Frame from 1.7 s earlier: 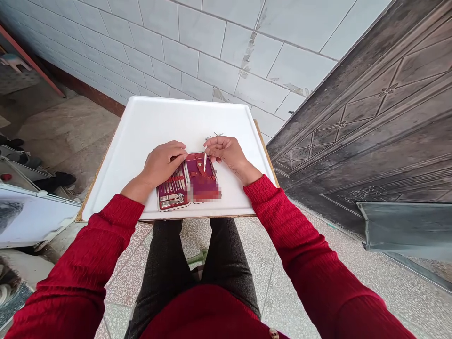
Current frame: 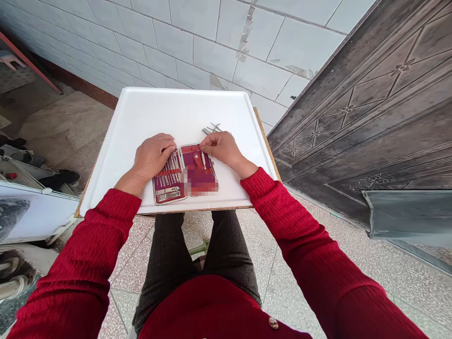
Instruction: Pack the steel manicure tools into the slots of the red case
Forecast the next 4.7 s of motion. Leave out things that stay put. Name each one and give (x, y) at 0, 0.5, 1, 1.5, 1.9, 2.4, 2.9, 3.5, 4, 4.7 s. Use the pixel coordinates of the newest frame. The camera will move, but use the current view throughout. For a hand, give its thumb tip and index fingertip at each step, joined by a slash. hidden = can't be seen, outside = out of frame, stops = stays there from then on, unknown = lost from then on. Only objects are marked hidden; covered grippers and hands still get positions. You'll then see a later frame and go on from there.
right hand: (201, 149)/(202, 149) (203, 152)/(201, 152) (202, 154)/(202, 155) (215, 135)/(212, 136) (230, 136)/(227, 139) (215, 141)/(218, 144) (206, 133)/(209, 142) (234, 133)/(230, 137) (223, 144)/(225, 147) (226, 146)/(223, 148)

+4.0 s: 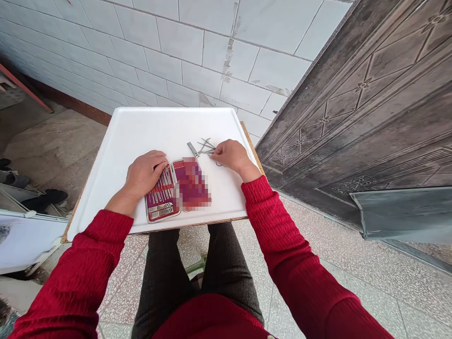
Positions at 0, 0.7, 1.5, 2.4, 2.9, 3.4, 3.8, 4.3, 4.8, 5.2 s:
thin steel manicure stick: (209, 144) (209, 144) (209, 144) (210, 148) (200, 163) (197, 168) (197, 170) (197, 171) (197, 176) (197, 175)
right hand: (214, 158)/(216, 161) (218, 159)/(215, 161) (225, 146)/(220, 149) (216, 156)/(214, 159) (197, 164)/(196, 157) (195, 163)/(193, 159) (195, 165)/(192, 161) (196, 167)/(193, 165) (197, 170)/(194, 172) (205, 155)/(201, 158)

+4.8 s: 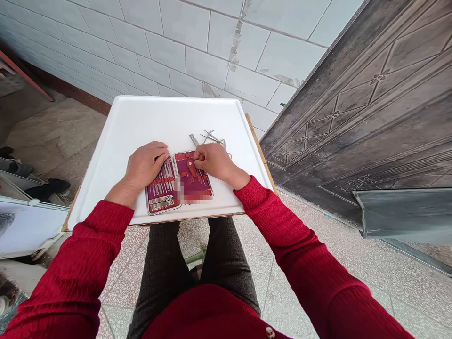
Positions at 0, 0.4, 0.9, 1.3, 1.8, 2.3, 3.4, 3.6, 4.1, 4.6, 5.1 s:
slim steel manicure pick: (208, 137) (208, 137) (208, 137) (208, 137) (209, 137) (200, 153) (201, 163) (202, 166) hidden hidden hidden
right hand: (199, 162)/(195, 165) (208, 148)/(203, 150) (226, 133)/(223, 135) (223, 137)/(219, 139) (215, 139)/(212, 144) (195, 153)/(202, 154) (195, 156)/(194, 152) (192, 157)/(195, 157) (220, 127)/(219, 132) (220, 139)/(216, 142) (226, 130)/(222, 132)

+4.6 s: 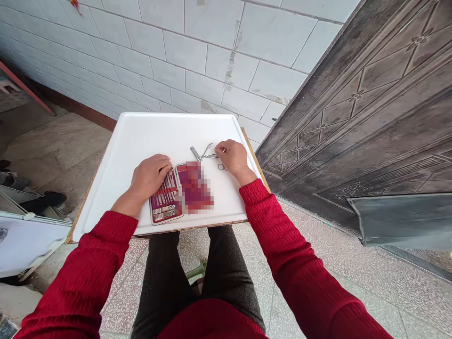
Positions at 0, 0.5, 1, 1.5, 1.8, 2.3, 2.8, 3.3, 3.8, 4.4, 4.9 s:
steel cuticle nipper with curved handles: (208, 152) (208, 152) (208, 152) (208, 152) (208, 152) (208, 152) (208, 152) (207, 154) (201, 155) (174, 162) (148, 162)
right hand: (220, 151)/(216, 154) (225, 143)/(221, 144) (220, 150)/(215, 152) (210, 156)/(205, 159) (211, 155)/(206, 158) (212, 153)/(208, 159) (215, 153)/(211, 157) (215, 150)/(207, 149) (216, 150)/(207, 154) (192, 150)/(192, 157) (187, 150)/(190, 149)

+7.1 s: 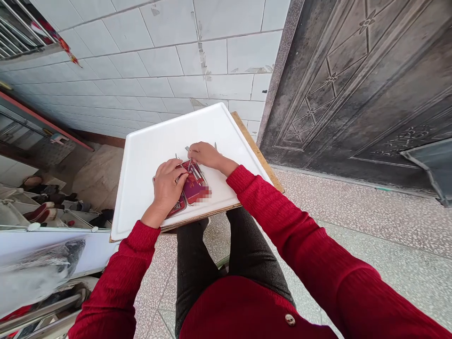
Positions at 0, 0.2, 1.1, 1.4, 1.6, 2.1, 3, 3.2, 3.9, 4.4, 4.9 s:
steel cuticle nipper with curved handles: (184, 164) (185, 165) (185, 167) (188, 169) (188, 169) (188, 171) stops
left hand: (186, 172)/(189, 174) (186, 172)/(189, 175) (179, 169)/(183, 166) (176, 169)/(181, 167) (178, 171)/(184, 169) (179, 174)/(185, 172) (178, 172)/(183, 171) stops
right hand: (192, 154)/(190, 160) (192, 153)/(192, 160) (192, 160)/(191, 163) (189, 164)/(190, 167) (190, 163)/(190, 166) (195, 169)/(193, 167) (196, 161)/(189, 165) (197, 156)/(192, 160) (212, 155)/(208, 157) (210, 158)/(210, 158) (202, 160)/(200, 159)

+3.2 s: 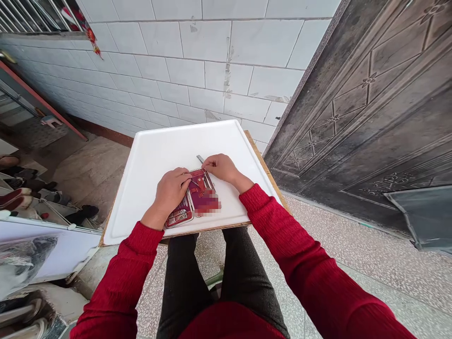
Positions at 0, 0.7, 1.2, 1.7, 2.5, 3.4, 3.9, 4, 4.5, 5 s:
right hand: (209, 166)/(203, 169) (223, 167)/(219, 168) (222, 170)/(221, 169) (215, 170)/(213, 169) (187, 179)/(194, 180) (196, 183)/(198, 185) (209, 172)/(209, 172) (210, 172)/(210, 171) (209, 171)/(207, 173) (204, 174)/(201, 176)

